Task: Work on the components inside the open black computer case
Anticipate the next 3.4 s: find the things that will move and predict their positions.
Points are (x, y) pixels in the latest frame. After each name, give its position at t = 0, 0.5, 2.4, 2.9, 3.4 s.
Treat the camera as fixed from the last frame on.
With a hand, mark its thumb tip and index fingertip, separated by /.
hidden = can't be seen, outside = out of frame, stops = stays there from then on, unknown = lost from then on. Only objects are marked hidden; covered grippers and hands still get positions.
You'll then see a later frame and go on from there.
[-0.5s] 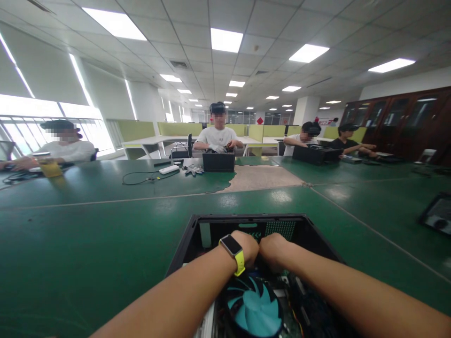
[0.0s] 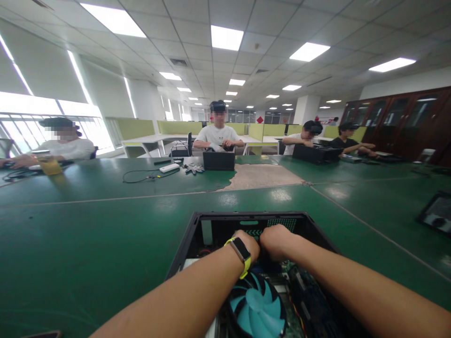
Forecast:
open black computer case with teal fan: (257, 289) (257, 289) (257, 289) (240, 176) (238, 172)
left hand: (248, 266)/(251, 261) (250, 266)/(251, 259) (255, 300)/(263, 289) (251, 213)/(252, 195) (195, 248)/(198, 230)

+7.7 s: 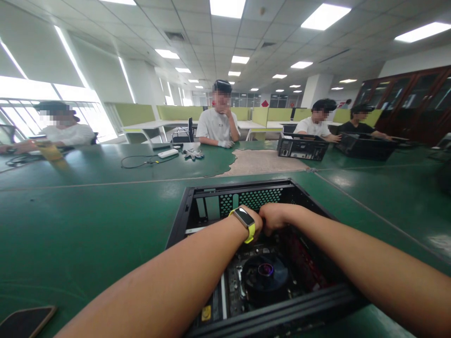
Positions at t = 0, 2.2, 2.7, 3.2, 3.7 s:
left hand: (257, 253)/(252, 239) (248, 252)/(250, 241) (246, 245)/(250, 242) (255, 251)/(253, 241) (254, 256)/(250, 241)

